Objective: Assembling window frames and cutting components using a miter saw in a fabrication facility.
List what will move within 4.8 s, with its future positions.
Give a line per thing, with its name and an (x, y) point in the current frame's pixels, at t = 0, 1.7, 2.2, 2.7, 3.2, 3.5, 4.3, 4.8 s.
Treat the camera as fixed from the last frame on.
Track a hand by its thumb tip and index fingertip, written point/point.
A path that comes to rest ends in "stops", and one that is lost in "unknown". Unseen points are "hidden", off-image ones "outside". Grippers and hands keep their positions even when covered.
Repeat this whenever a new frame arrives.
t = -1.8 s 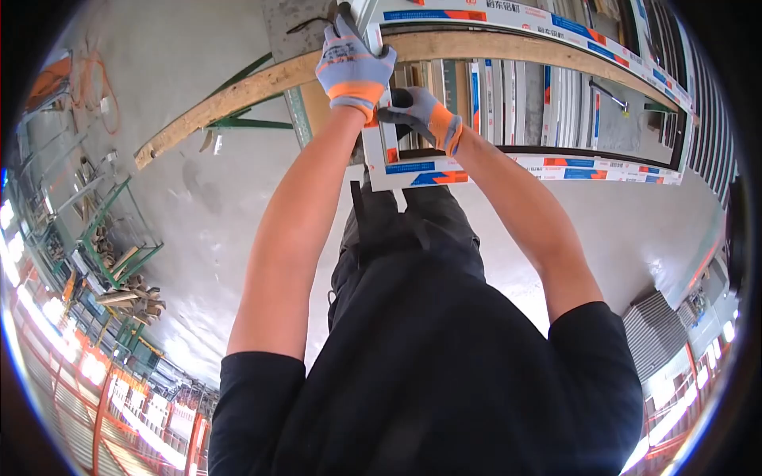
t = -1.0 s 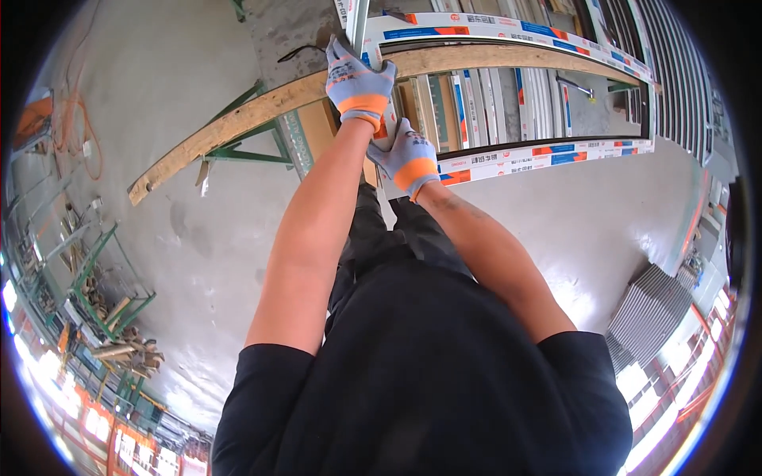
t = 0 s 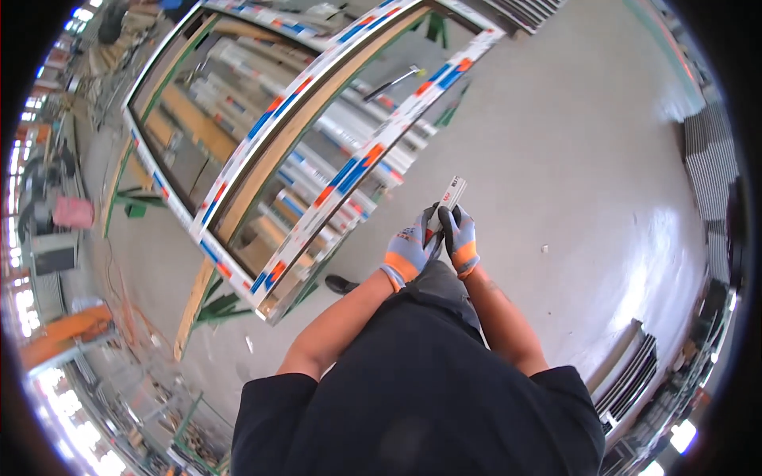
window frame with printed protective film: (268, 117) (268, 117) (268, 117) (268, 117) (268, 117) (268, 117) (307, 68) (303, 63)
short glazing bead strip: (445, 208) (449, 8) (449, 8) (454, 4) (456, 7) (451, 7) (452, 4) (451, 12)
left hand: (433, 238)/(424, 215) (453, 24)/(444, 29) (453, 25)/(447, 28) (450, 17)/(448, 23) (414, 17)/(417, 22) (407, 39)/(399, 45) (472, 76)/(455, 69) (411, 143)/(390, 135)
right hand: (443, 209)/(438, 208) (463, 26)/(461, 24) (469, 29)/(463, 30) (463, 31)/(460, 18) (465, 35)/(461, 25) (464, 37)/(459, 26) (467, 28)/(468, 22) (463, 32)/(467, 20)

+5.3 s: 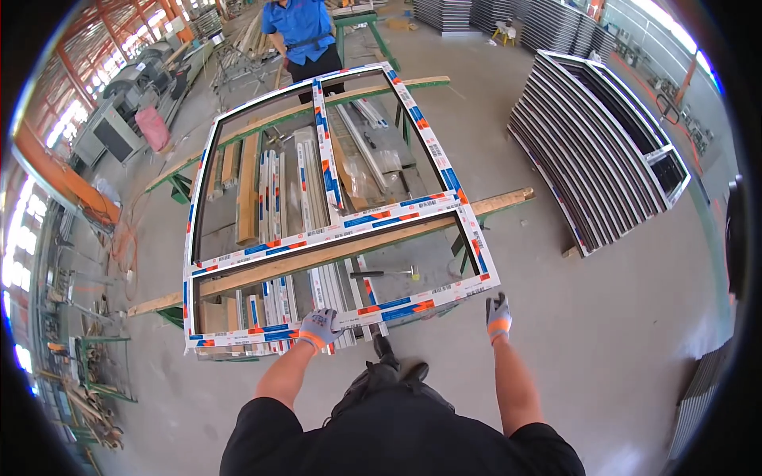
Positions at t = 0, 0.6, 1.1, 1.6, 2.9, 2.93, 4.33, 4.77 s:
window frame with printed protective film: (332, 190) (333, 198) (323, 191) (322, 188) (393, 195) (383, 180) outside outside
left hand: (344, 330)/(335, 316) (346, 331)/(339, 317) (346, 332)/(341, 318) (346, 332)/(344, 318) (333, 317)/(348, 298) (330, 314)/(346, 294) outside outside
right hand: (491, 302)/(503, 295) (453, 435)/(450, 436) (412, 406)/(410, 405) (392, 444)/(391, 446) (349, 467)/(344, 466) (349, 467)/(343, 466) outside outside

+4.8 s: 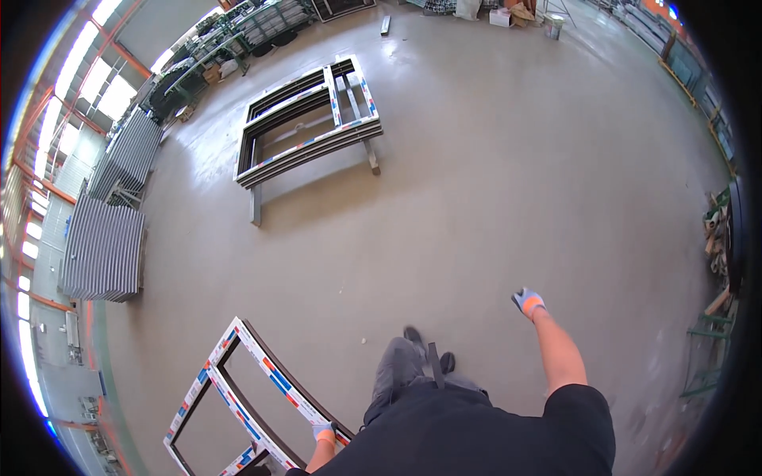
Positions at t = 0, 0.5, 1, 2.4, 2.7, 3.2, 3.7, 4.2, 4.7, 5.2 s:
window frame with printed protective film: (250, 443) (240, 344) (235, 237) (301, 110) (308, 109) (308, 95) (294, 101) (294, 101) (294, 101) hidden
left hand: (339, 426)/(325, 423) (335, 291)/(325, 293) (334, 188)/(324, 194) (364, 85)/(353, 89) (365, 85)/(355, 88) (367, 74)/(362, 79) outside outside unknown
right hand: (513, 298)/(520, 296) (497, 247)/(502, 252) (510, 157)/(514, 160) (435, 70)/(436, 72) (439, 64)/(439, 66) (422, 63)/(423, 65) (390, 54)/(393, 56) (361, 80)/(366, 80) (331, 129)/(331, 132) (250, 219)/(252, 214)

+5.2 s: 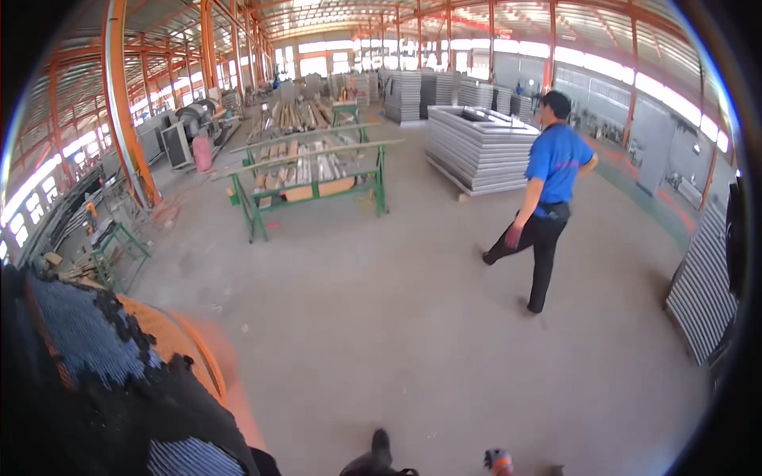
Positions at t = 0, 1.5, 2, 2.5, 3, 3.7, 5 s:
window frame with brown inner profile: (482, 120) (482, 120) (482, 120) (482, 120) (488, 120) (492, 126) (474, 103)
left hand: (129, 404)/(128, 322) (471, 107)/(466, 101) (480, 105)/(477, 100) (470, 119)/(470, 117) (475, 164)/(477, 167) (474, 160)/(474, 162) (462, 141)/(459, 143)
right hand: (493, 450)/(491, 454) (503, 296)/(504, 301) (512, 215)/(511, 217) (500, 182)/(501, 185) (500, 153)/(501, 153) (498, 158)/(497, 161) (495, 146)/(495, 150)

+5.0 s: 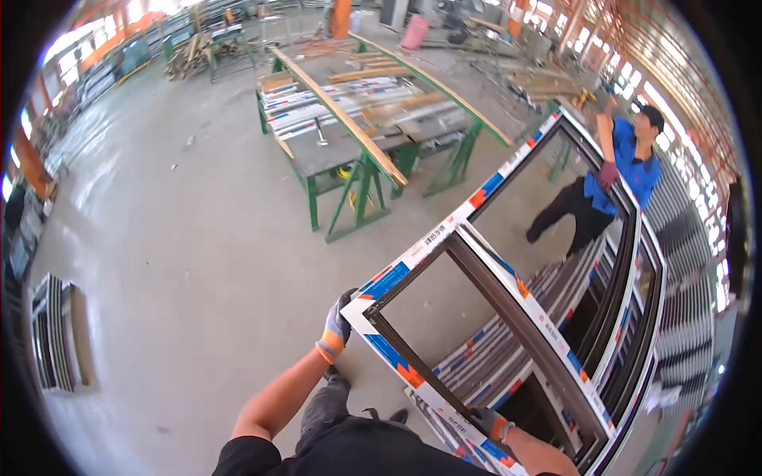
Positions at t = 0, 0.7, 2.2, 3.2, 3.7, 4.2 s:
window frame with brown inner profile: (560, 303) (458, 146) (335, 66) stops
left hand: (347, 293)/(358, 287) (284, 170)/(294, 176) (185, 128)/(186, 128) (267, 70)/(270, 70) stops
right hand: (465, 417)/(465, 414) (377, 267)/(385, 277) (271, 97)/(279, 108) (284, 140)/(291, 141) (291, 134)/(299, 140) (292, 135)/(299, 138)

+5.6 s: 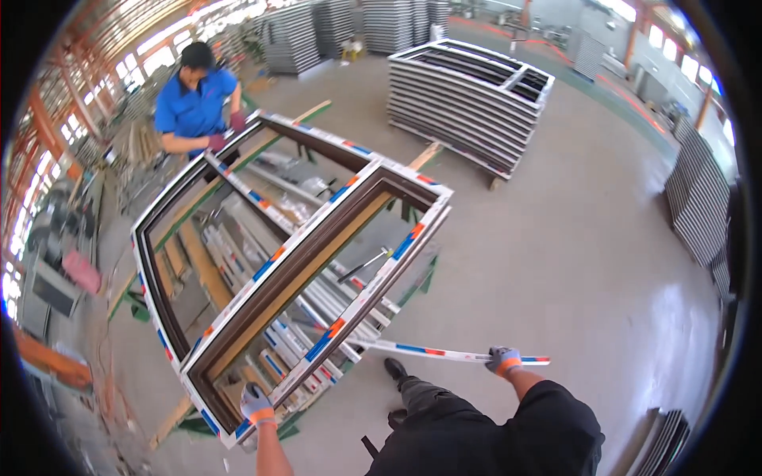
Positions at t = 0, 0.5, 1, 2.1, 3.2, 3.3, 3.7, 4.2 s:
long glazing bead strip: (423, 351) (470, 325) (388, 265) (313, 269) (318, 255) (318, 254) (315, 256) (311, 254)
left hand: (255, 388)/(250, 387) (376, 402)/(355, 382) (324, 334)/(310, 323) (260, 324)/(243, 314) (247, 322)/(227, 306) (245, 319)/(227, 305) (242, 326)/(227, 313) (241, 323)/(228, 311)
right hand: (488, 361)/(492, 356) (525, 287)/(530, 281) (442, 195)/(439, 188) (378, 200)/(369, 191) (360, 202)/(349, 196) (361, 202)/(350, 196) (355, 198)/(344, 191) (353, 205)/(342, 192)

